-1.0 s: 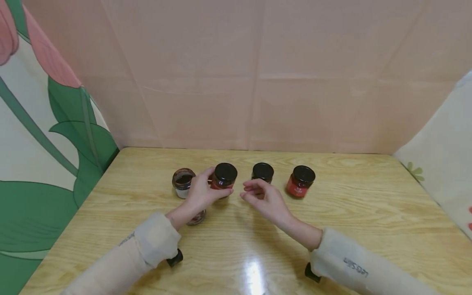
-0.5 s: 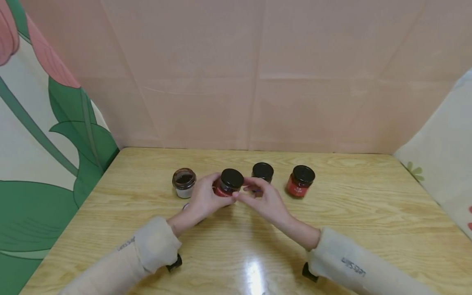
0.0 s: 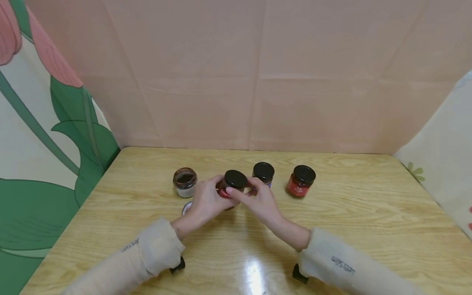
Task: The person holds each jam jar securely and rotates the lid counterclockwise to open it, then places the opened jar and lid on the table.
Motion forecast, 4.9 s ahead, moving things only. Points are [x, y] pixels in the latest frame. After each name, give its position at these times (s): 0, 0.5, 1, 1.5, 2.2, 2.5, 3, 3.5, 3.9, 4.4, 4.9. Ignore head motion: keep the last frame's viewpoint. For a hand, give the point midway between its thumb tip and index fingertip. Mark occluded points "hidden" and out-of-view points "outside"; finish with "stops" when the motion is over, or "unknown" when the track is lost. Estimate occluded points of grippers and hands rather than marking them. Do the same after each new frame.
red-label glass jam jar: [229, 189] [231, 191] [234, 194] [236, 198] [236, 203] [235, 200] [234, 198] [235, 196] [235, 197] [234, 199] [234, 201]
black jar lid with white underside: [235, 179] [239, 181] [241, 182] [243, 187] [243, 192] [241, 188] [239, 186] [240, 183] [241, 185] stops
left hand: [243, 189] [245, 193] [249, 194] [251, 200] [252, 204] [251, 201] [249, 201] [251, 197] [251, 199] stops

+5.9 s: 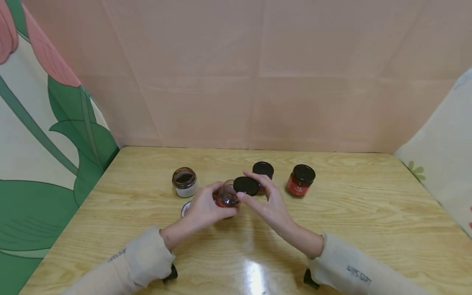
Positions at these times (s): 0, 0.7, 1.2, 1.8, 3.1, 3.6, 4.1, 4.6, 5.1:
red-label glass jam jar: [228, 196] [224, 189] [222, 187] [222, 186] [222, 185] [222, 183] stops
black jar lid with white underside: [246, 186] [251, 184] [252, 189] [252, 190] [251, 203] [249, 205] [247, 208] [242, 210] [237, 212]
left hand: [244, 200] [240, 191] [236, 187] [235, 186] [235, 186] [235, 185] [235, 182] stops
right hand: [250, 184] [255, 183] [259, 184] [260, 184] [260, 193] [260, 196] [258, 198] [255, 201] [252, 205]

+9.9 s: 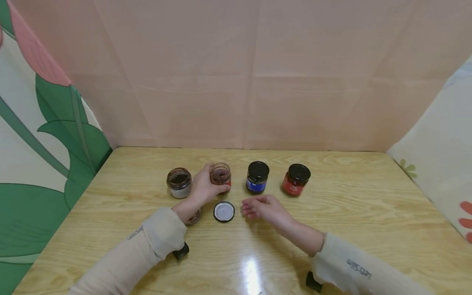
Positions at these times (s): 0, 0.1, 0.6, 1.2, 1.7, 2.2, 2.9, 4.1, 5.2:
left hand: [230, 174] [230, 173] [233, 169] [241, 167] [255, 168] [263, 169] [268, 171] [268, 177] [268, 185]
right hand: [254, 203] [255, 203] [260, 201] [268, 194] [275, 191] [279, 189] [280, 188] [284, 189] [285, 187]

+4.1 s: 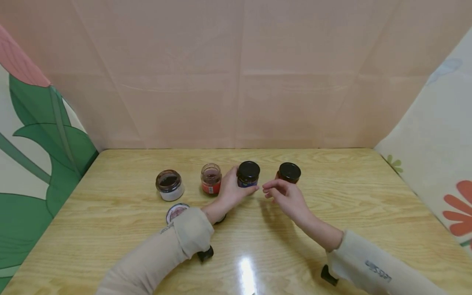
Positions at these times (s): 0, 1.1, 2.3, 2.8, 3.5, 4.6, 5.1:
blue-label glass jam jar: [248, 177] [246, 184] [249, 191] [250, 191] [248, 198] stops
black jar lid with white underside: [249, 170] [251, 177] [257, 181] [258, 181] [255, 187] [253, 185] [253, 183]
left hand: [259, 177] [259, 185] [264, 191] [265, 192] [263, 200] [261, 197] [262, 195]
right hand: [276, 188] [276, 186] [257, 179] [256, 177] [255, 186] [259, 186] [262, 185]

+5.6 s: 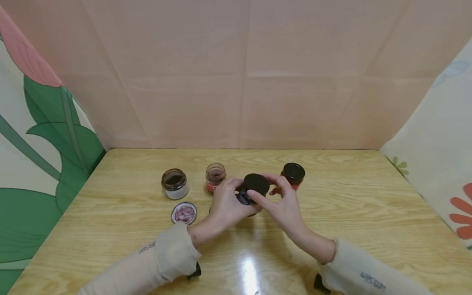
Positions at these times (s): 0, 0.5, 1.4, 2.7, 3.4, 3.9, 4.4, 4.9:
blue-label glass jam jar: [250, 195] [250, 198] [252, 199] [246, 192] [245, 188] [246, 178] [250, 172] [252, 172]
black jar lid with white underside: [257, 184] [256, 186] [261, 182] [273, 181] [271, 187] [272, 193] [269, 204] [262, 209]
left hand: [265, 196] [265, 200] [269, 202] [260, 196] [258, 192] [258, 180] [263, 174] [265, 172]
right hand: [263, 185] [265, 187] [270, 182] [284, 177] [283, 181] [286, 188] [283, 203] [276, 205]

